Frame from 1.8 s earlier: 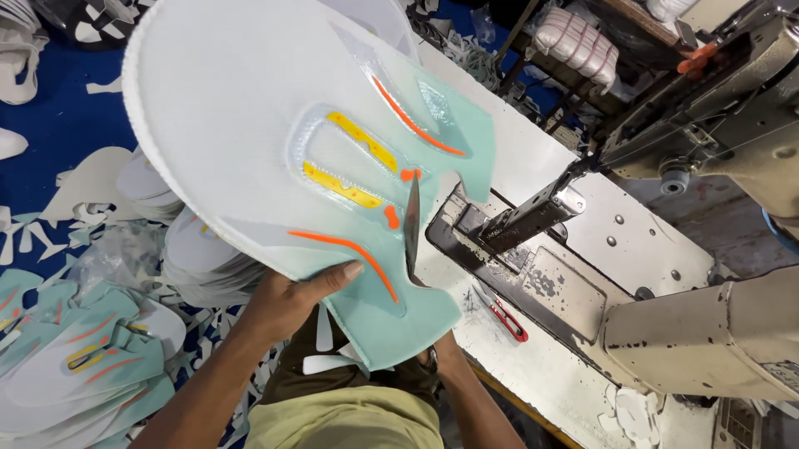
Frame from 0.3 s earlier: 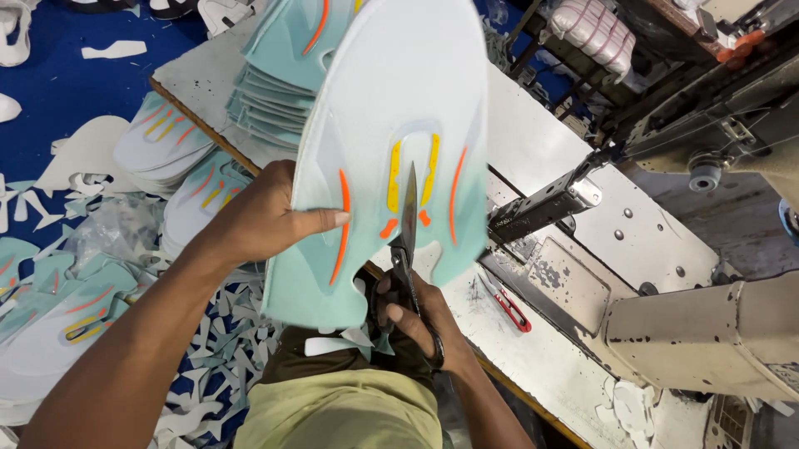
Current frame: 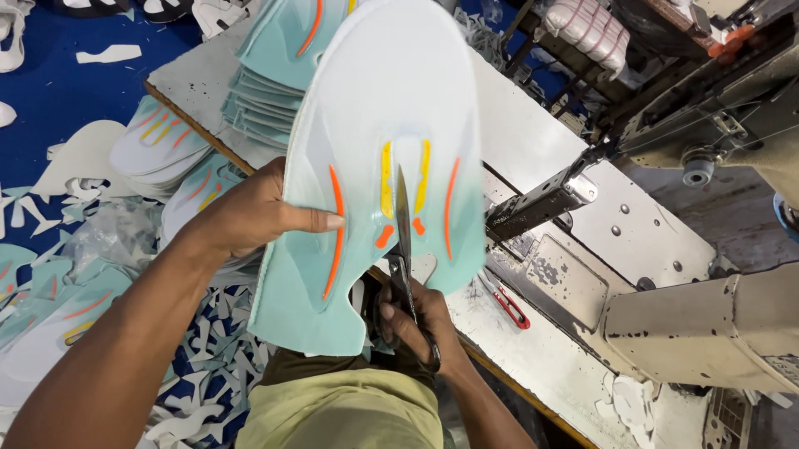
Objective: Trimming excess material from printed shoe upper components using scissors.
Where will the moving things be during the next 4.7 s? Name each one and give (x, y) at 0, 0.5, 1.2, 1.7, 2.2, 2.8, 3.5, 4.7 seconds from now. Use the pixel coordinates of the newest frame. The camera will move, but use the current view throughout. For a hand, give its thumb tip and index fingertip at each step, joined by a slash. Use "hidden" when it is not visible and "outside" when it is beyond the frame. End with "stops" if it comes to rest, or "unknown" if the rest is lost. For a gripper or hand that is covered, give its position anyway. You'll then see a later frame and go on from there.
large black-handled scissors: (402, 264) (409, 264) (407, 264) (403, 252) (399, 237) (391, 211) (410, 207) (415, 212)
white and mint shoe upper: (381, 181) (387, 193) (380, 217) (374, 214) (374, 234) (376, 231) (416, 250) (419, 252)
left hand: (336, 226)/(347, 180) (341, 239)/(356, 187) (359, 219)/(365, 199) (356, 222)/(363, 199) (358, 217)/(362, 194) (347, 207)/(348, 172) (339, 227)/(335, 199) (354, 238)/(350, 214)
right hand: (384, 309)/(384, 305) (386, 301)/(384, 294) (391, 311)/(386, 298) (387, 301)/(375, 277) (380, 289)/(370, 257) (390, 272)/(380, 276) (372, 281)/(366, 275) (377, 302)/(377, 278)

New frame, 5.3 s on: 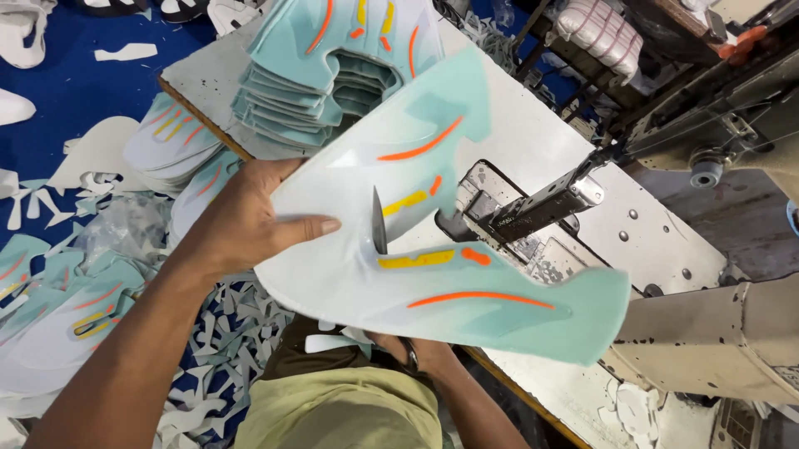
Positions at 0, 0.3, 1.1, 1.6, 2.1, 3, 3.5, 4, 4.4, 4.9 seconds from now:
large black-handled scissors: (380, 234) (390, 226) (392, 211) (398, 207) (402, 205) (409, 204) (415, 218) (418, 220) (417, 224) (365, 219)
white and mint shoe upper: (406, 237) (414, 220) (380, 180) (376, 183) (373, 186) (375, 211) (380, 238) (371, 240) (368, 233) (291, 245)
left hand: (333, 230)/(337, 185) (347, 237)/(350, 204) (356, 239)/(346, 215) (363, 223)/(349, 198) (372, 230)/(358, 203) (381, 258)/(370, 232) (362, 277)/(358, 243) (321, 271)/(328, 221) (318, 266)/(325, 217) (232, 294)/(236, 229)
right hand: (378, 332)/(377, 307) (379, 320)/(376, 301) (383, 314)/(381, 292) (383, 309)/(380, 289) (392, 304)/(390, 288) (401, 303)/(398, 291) (406, 305)/(403, 294) (407, 308)/(404, 298) (392, 311)/(388, 302) (383, 306)/(378, 297)

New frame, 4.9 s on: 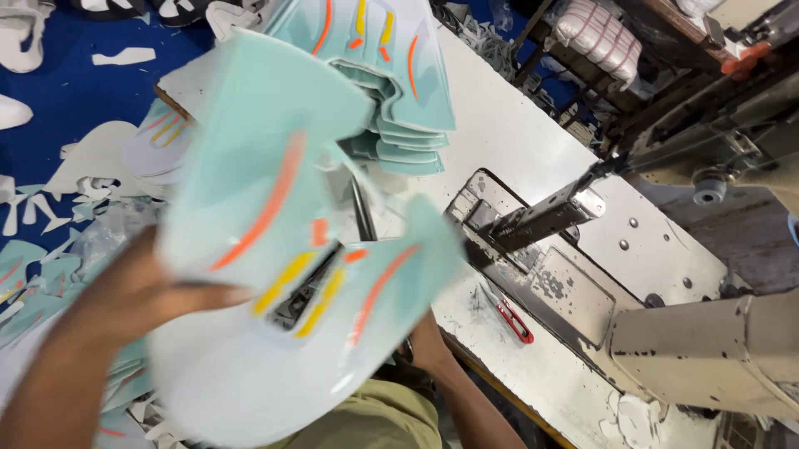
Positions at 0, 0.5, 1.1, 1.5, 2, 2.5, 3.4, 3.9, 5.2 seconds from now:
large black-handled scissors: (367, 227) (394, 286) (429, 291) (420, 287) (419, 261) (434, 236) (439, 236) (432, 257) (438, 279)
white and mint shoe upper: (293, 256) (196, 294) (89, 335) stops
white and mint shoe upper: (368, 31) (368, 31) (383, 20) (399, 7) (384, 162) (400, 150) (400, 160) (399, 165) (456, 196)
right hand: (384, 315)/(379, 306) (385, 320)/(386, 315) (420, 325)/(419, 316) (408, 324)/(403, 309) (417, 301)/(415, 286) (413, 329)/(413, 299) (420, 319)/(416, 310) (428, 300)/(423, 292) (427, 333)/(417, 319)

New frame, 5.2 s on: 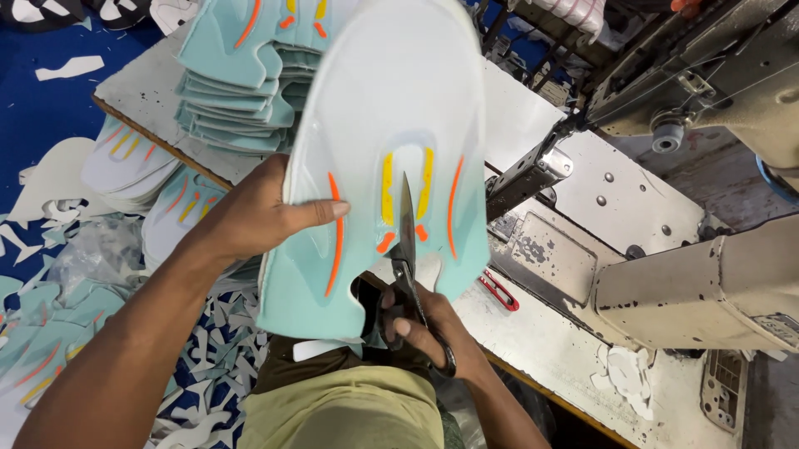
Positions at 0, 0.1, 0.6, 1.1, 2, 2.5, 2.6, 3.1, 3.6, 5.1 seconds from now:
large black-handled scissors: (404, 264) (407, 268) (410, 278) (410, 268) (405, 256) (393, 251) (392, 264) (393, 218) (391, 202) (354, 230)
white and mint shoe upper: (385, 181) (388, 184) (391, 201) (392, 200) (381, 209) (370, 237) (365, 238) (374, 231) (375, 235) (370, 221)
left hand: (344, 210)/(345, 183) (347, 212)/(350, 186) (352, 222)/(356, 197) (351, 222)/(358, 196) (345, 240)/(348, 209) (346, 227)/(351, 205) (345, 226)/(350, 205) (355, 229)/(358, 206) (346, 226)/(339, 185) (302, 237)/(304, 190)
right hand: (397, 321)/(389, 307) (398, 327)/(385, 306) (401, 335)/(387, 313) (388, 315)/(386, 309) (383, 302)/(378, 292) (380, 307)/(364, 282) (378, 313)/(367, 279) (381, 302)/(379, 279) (384, 281)/(372, 281) (374, 318)/(373, 323)

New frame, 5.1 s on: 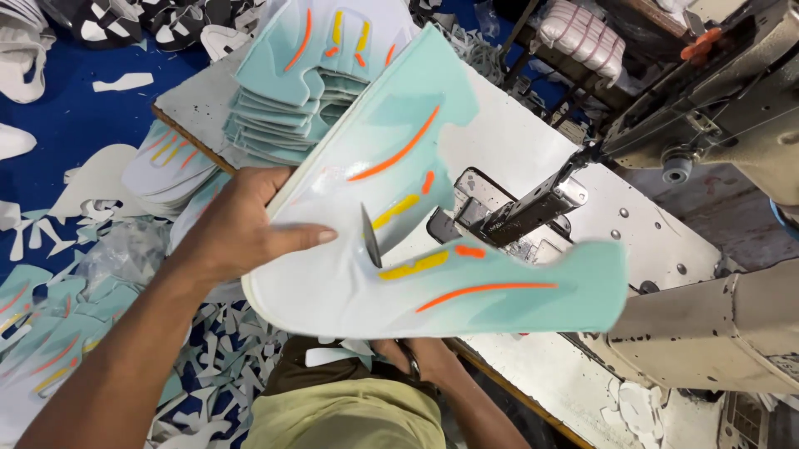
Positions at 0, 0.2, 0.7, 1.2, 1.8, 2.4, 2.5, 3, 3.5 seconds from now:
large black-handled scissors: (372, 243) (390, 236) (396, 212) (401, 220) (409, 222) (414, 233) (413, 233) (413, 226) (406, 215)
white and mint shoe upper: (393, 231) (401, 218) (376, 186) (371, 198) (370, 207) (376, 199) (376, 200) (378, 206) (379, 209)
left hand: (330, 241)/(334, 198) (344, 248)/(346, 213) (355, 240)/(346, 212) (346, 230)/(337, 202) (359, 243)/(347, 208) (362, 228)/(352, 211) (361, 230)/(352, 210) (365, 236)/(355, 210) (366, 242)/(351, 202)
right hand: (386, 331)/(384, 335) (388, 330)/(385, 310) (389, 320)/(383, 303) (398, 305)/(381, 295) (407, 298)/(393, 286) (417, 290)/(406, 277) (419, 289)/(407, 275) (412, 293)/(400, 272) (424, 294)/(412, 269)

